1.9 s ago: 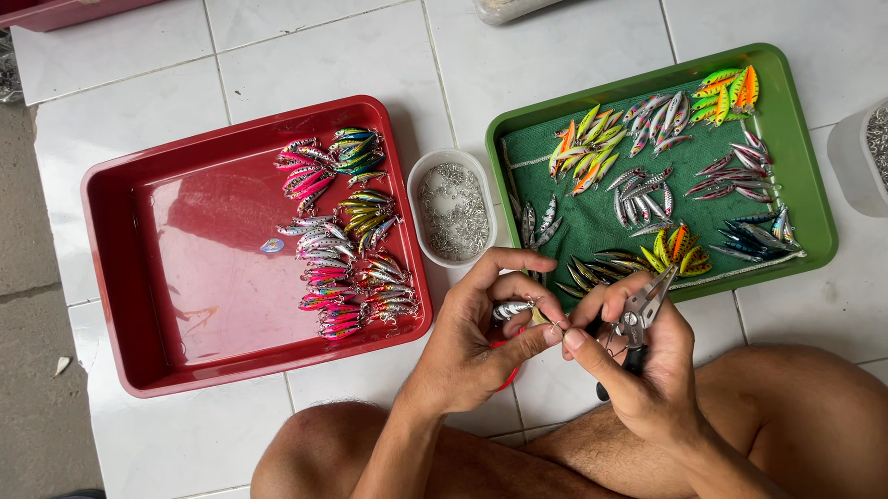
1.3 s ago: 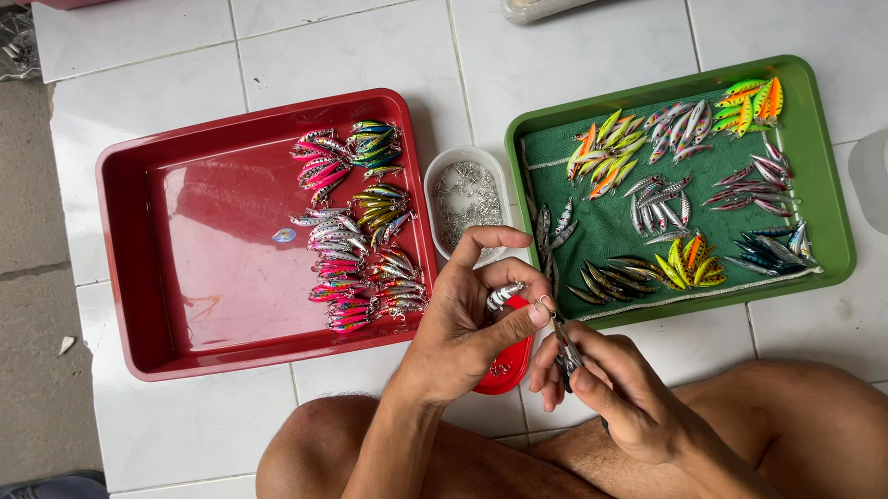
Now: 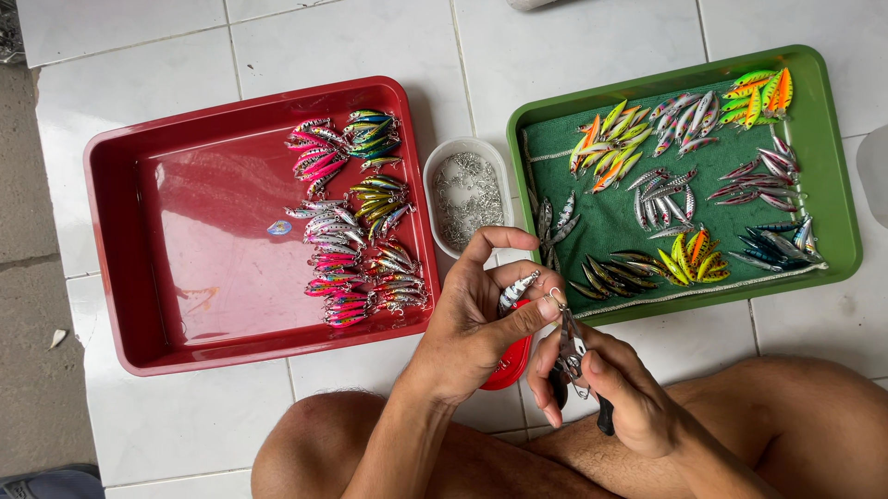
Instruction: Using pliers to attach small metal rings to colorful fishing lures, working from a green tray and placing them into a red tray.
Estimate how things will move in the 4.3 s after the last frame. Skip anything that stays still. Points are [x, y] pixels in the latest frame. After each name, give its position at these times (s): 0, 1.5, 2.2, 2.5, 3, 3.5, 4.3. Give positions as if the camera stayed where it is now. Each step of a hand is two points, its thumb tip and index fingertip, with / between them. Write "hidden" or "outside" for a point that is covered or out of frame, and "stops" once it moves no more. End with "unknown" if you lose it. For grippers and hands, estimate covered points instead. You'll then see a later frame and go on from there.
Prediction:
black-handled pliers: [572, 358] [565, 320] [555, 310] [549, 301] [562, 308] [564, 310] [562, 317]
silver striped fishing lure: [516, 290] [531, 255] [532, 257] [531, 258] [537, 259] stops
left hand: [557, 304]/[532, 251] [536, 275]/[531, 271] [540, 279]/[532, 267] [539, 277]/[527, 264] [553, 281]/[545, 270] [550, 285]/[541, 268] [545, 286]/[538, 268]
right hand: [585, 358]/[544, 382] [565, 303]/[547, 328] [559, 306]/[541, 287] [559, 292]/[551, 276] [564, 299]/[528, 305] [565, 310]/[540, 330] [562, 314]/[547, 337]

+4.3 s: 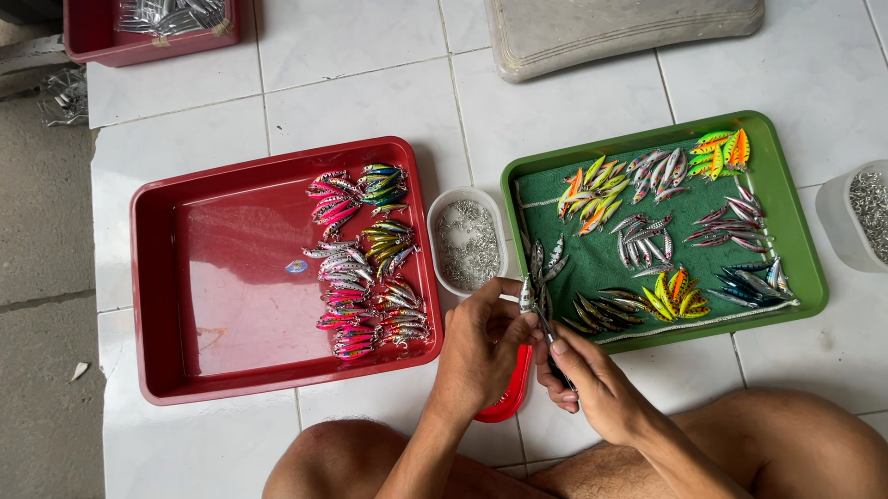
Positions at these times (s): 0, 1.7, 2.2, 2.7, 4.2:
black-handled pliers: [551, 347] [550, 340] [580, 373] [554, 341] [589, 355]
silver striped fishing lure: [526, 295] [532, 300] [532, 304] [535, 306] [462, 310]
left hand: [533, 317]/[527, 300] [531, 319]/[521, 329] [532, 324]/[520, 331] [537, 326]/[534, 321] [450, 325]/[445, 310]
right hand: [550, 343]/[538, 366] [551, 351]/[556, 365] [566, 347]/[559, 388] [553, 356]/[553, 365] [585, 327]/[566, 361]

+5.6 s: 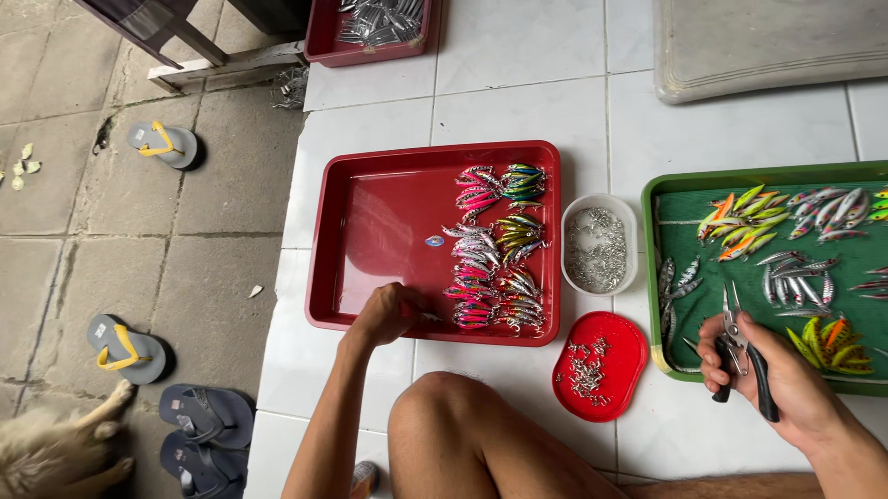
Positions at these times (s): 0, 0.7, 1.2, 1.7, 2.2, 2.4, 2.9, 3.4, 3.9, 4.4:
black-handled pliers: [737, 347] [698, 307] [725, 305] [716, 369] [660, 423] [654, 433] [662, 431] [732, 448] [759, 440] [747, 349]
silver striped fishing lure: [684, 290] hidden hidden [666, 348] [629, 275] [623, 288] [630, 315] [637, 389] [639, 374] [638, 326]
small metal ring: hidden hidden hidden hidden hidden hidden hidden [648, 419] [670, 404] [693, 349]
left hand: [414, 317]/[428, 314] [420, 313]/[433, 312] [435, 293]/[440, 287] [663, 366]/[674, 344] [635, 294]/[632, 293] [638, 310]/[609, 302] [615, 328]/[639, 323] [643, 407]/[647, 412] [664, 390]/[666, 397] [708, 341]/[707, 342]
right hand: [742, 317]/[708, 338] [689, 310]/[691, 296] [700, 323]/[709, 306] [693, 349]/[698, 354] [659, 464]/[656, 415] [652, 468]/[649, 423] [658, 457]/[647, 419] [727, 492]/[698, 442] [759, 479]/[717, 424] [692, 365]/[713, 339]

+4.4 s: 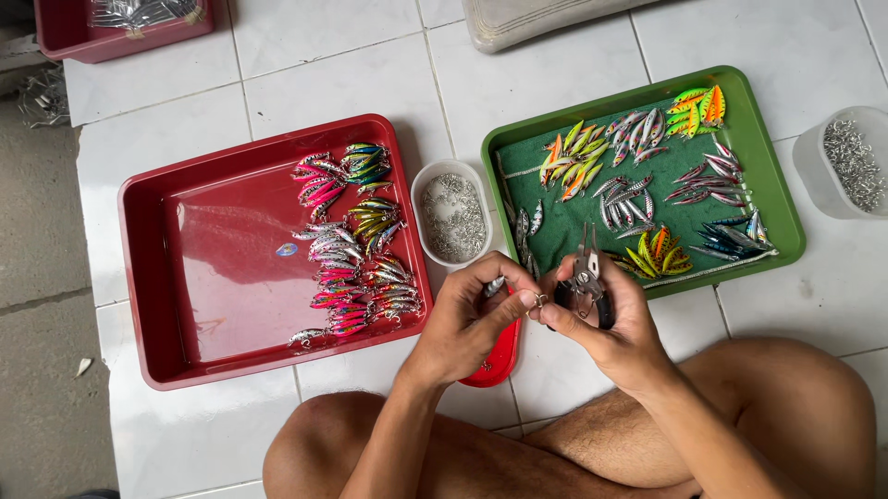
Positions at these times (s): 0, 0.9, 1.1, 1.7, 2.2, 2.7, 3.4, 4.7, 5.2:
black-handled pliers: [587, 281] [563, 302] [541, 319] [547, 311] [617, 274] [584, 337] [597, 312] [542, 328] [539, 323]
silver striped fishing lure: [494, 287] [493, 279] [480, 273] [476, 272] [489, 284] [503, 296] [493, 282] [486, 275] [489, 276]
small metal ring: [540, 298] [528, 280] [515, 271] [512, 265] [557, 298] [555, 304] [533, 293] [525, 272] [526, 273]
left hand: [544, 292]/[545, 293] [538, 288]/[536, 288] [514, 274]/[514, 274] [515, 268]/[514, 270] [554, 286]/[562, 286] [558, 298]/[559, 289] [531, 284]/[534, 288] [523, 268]/[525, 278] [523, 268]/[528, 278]
right hand: [546, 310]/[559, 279] [571, 314]/[537, 302] [553, 325]/[517, 320] [560, 314]/[527, 312] [567, 290]/[586, 274] [562, 301]/[557, 313] [570, 317]/[563, 310] [552, 314]/[521, 338] [552, 319]/[519, 330]

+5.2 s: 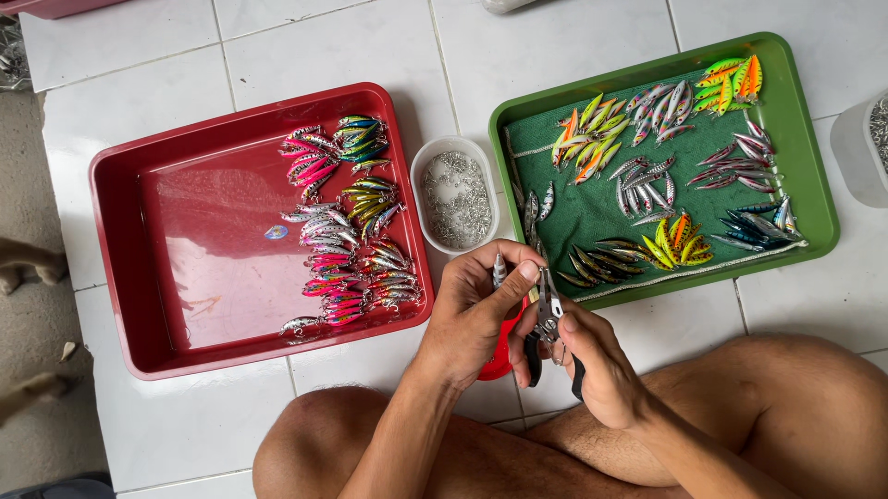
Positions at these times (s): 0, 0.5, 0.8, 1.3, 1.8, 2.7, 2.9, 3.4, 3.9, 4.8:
black-handled pliers: [549, 319] [550, 318] [549, 318] [546, 315] [553, 319] [548, 296] [549, 297] [548, 297] [547, 294] [538, 290]
silver striped fishing lure: [499, 270] [500, 271] [500, 270] [500, 270] [500, 270] [517, 262] [519, 261] [517, 262] hidden hidden
left hand: [538, 264]/[543, 274] [540, 267]/[542, 281] [539, 266]/[541, 280] [540, 263]/[544, 277] [538, 262]/[541, 270] [518, 275]/[524, 259] [518, 276]/[527, 255] [513, 285]/[521, 264] [516, 287]/[525, 271] [515, 289]/[515, 275]
right hand: [565, 316]/[527, 325] [566, 319]/[531, 325] [565, 319]/[531, 322] [562, 319]/[533, 330] [565, 314]/[532, 338] [554, 302]/[530, 321] [554, 303]/[531, 321] [554, 305]/[528, 325] [557, 304]/[541, 333] [551, 303]/[549, 322]

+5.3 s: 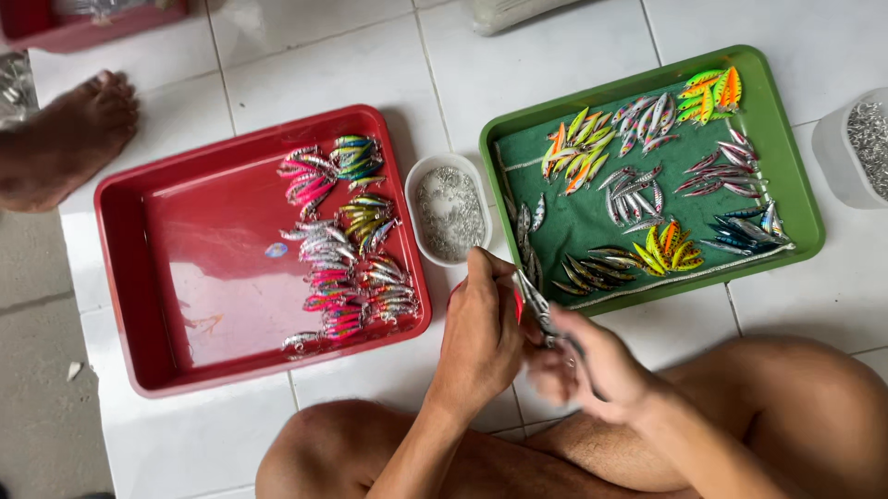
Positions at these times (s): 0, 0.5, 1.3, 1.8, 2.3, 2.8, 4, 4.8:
black-handled pliers: [548, 326] [531, 302] [528, 303] [547, 353] [519, 354] [520, 345] [548, 362] [557, 322]
silver striped fishing lure: hidden hidden hidden [458, 264] [457, 270] [467, 271] [475, 315] [475, 304]
left hand: [507, 298]/[506, 287] [505, 300]/[501, 295] [506, 292]/[500, 297] [448, 294]/[463, 268] [458, 282]/[458, 243] [466, 288]/[463, 247] [476, 335]/[490, 297] [509, 319]/[499, 271]
right hand: [551, 311]/[549, 331] [539, 319]/[543, 327] [538, 319]/[542, 329] [539, 376]/[546, 350] [524, 371]/[522, 345] [518, 363]/[518, 347] [542, 378]/[535, 378] [548, 356]/[537, 315]

